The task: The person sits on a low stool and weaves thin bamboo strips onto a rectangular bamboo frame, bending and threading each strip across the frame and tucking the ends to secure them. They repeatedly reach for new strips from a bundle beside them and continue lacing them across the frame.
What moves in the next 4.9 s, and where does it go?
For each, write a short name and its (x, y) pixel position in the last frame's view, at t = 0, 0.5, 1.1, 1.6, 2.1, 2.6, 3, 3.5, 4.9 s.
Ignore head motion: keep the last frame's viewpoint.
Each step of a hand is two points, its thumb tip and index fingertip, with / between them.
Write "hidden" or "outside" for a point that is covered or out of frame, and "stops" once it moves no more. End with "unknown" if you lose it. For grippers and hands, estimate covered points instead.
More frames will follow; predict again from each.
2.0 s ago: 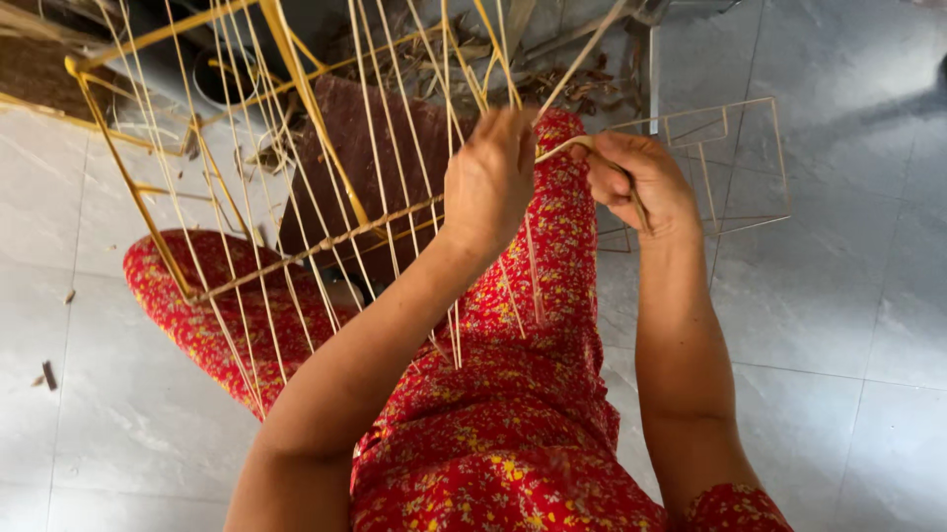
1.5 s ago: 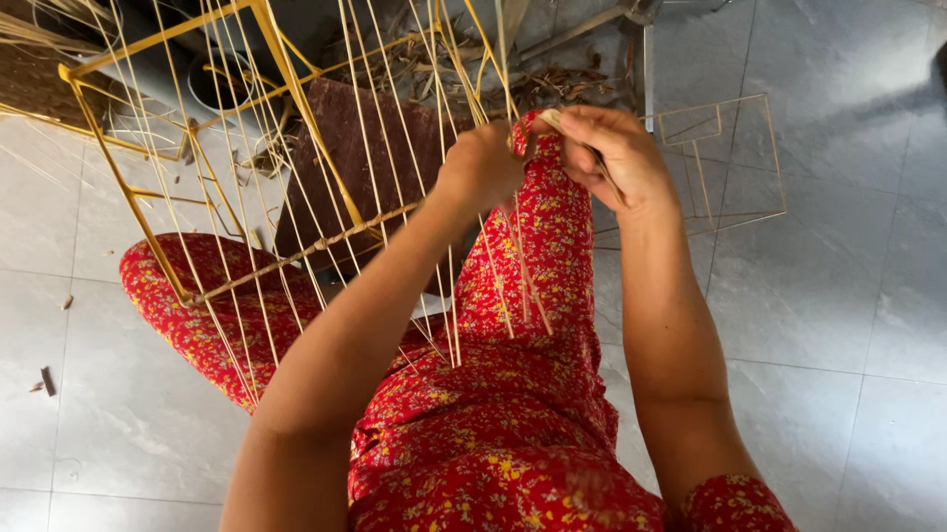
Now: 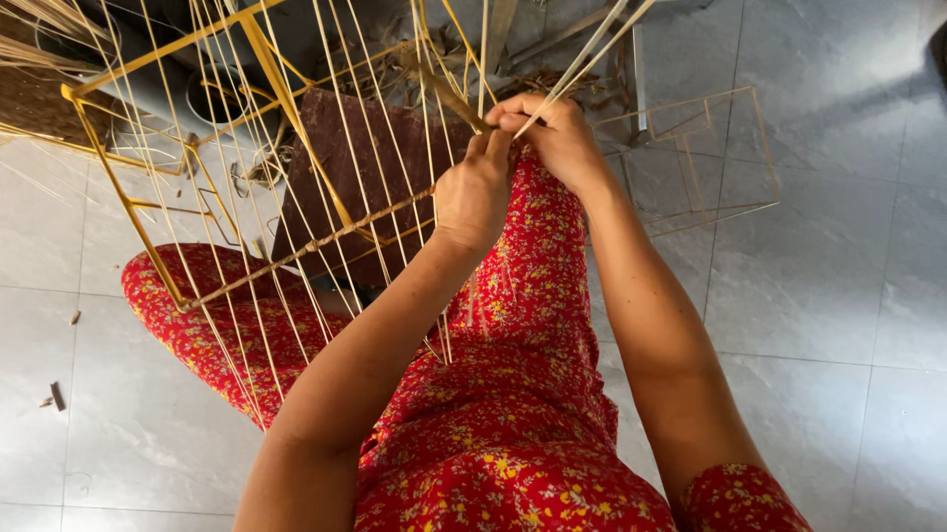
flat tan weaving strip: (462, 106) (482, 95) (542, 175) (505, 127) (503, 133) (564, 151) hidden hidden hidden
left hand: (506, 152)/(499, 139) (506, 156)/(501, 156) (505, 147)/(498, 151) (515, 144)/(512, 146) (511, 146)/(501, 163) (503, 119)/(487, 106) (522, 137)/(521, 131) (527, 150)/(524, 139) (526, 129)/(525, 102)
right hand: (505, 121)/(497, 119) (518, 183)/(516, 173) (546, 161)/(540, 169) (529, 88)/(520, 113) (509, 122)/(495, 125) (579, 144)/(581, 148) (563, 186)/(558, 184) (512, 173)/(524, 168) (532, 140)/(539, 140)

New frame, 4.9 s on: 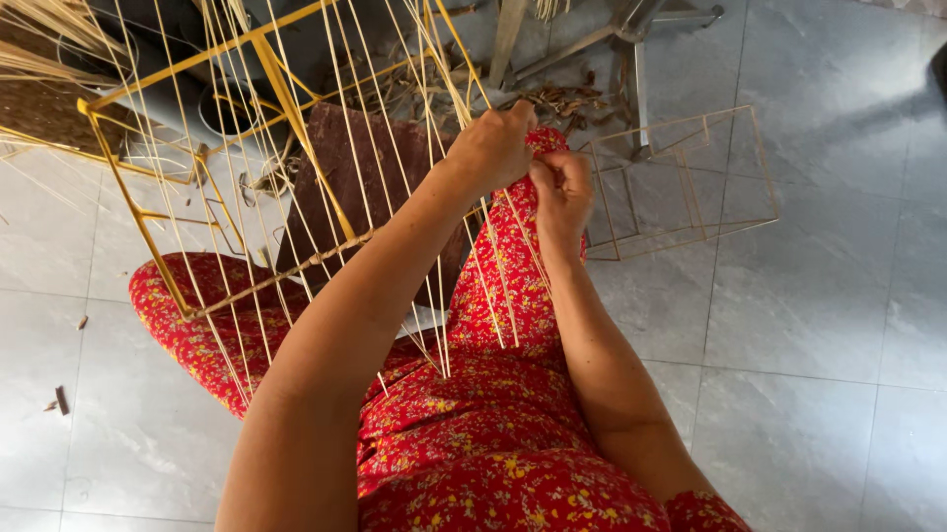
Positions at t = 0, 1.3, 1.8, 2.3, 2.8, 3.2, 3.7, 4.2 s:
yellow rectangular frame with bamboo strips: (306, 152) (302, 136) (306, 138) (330, 108) (331, 115) (317, 136) (290, 114) (270, 137)
flat tan weaving strip: hidden (553, 126) (570, 132) (606, 145) (604, 142) (576, 147) (553, 136) (566, 118)
left hand: (527, 146)/(526, 119) (322, 249)/(307, 208) (193, 294)/(202, 274) (217, 277)/(239, 270) (314, 266)/(344, 257) (309, 242)/(323, 233) (291, 236)/(300, 217) (318, 392)/(350, 368)
right hand: (532, 157)/(539, 157) (546, 146)/(528, 139) (529, 156)/(519, 163) (569, 159)/(560, 168) (570, 148)/(558, 156) (542, 152)/(536, 162) (517, 144)/(505, 160) (513, 148)/(497, 150)

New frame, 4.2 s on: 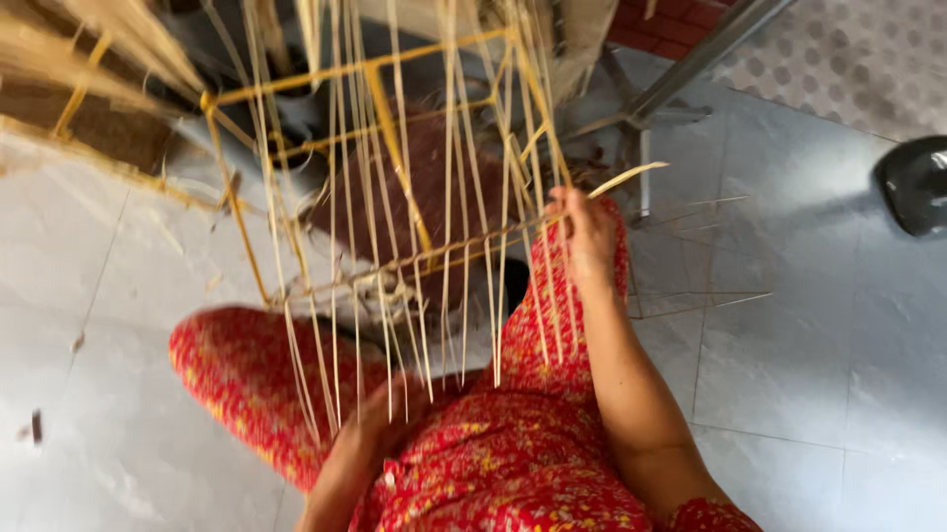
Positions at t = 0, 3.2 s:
flat tan weaving strip: (624, 176) (599, 205)
left hand: (387, 388)/(408, 371) (417, 324)/(399, 305)

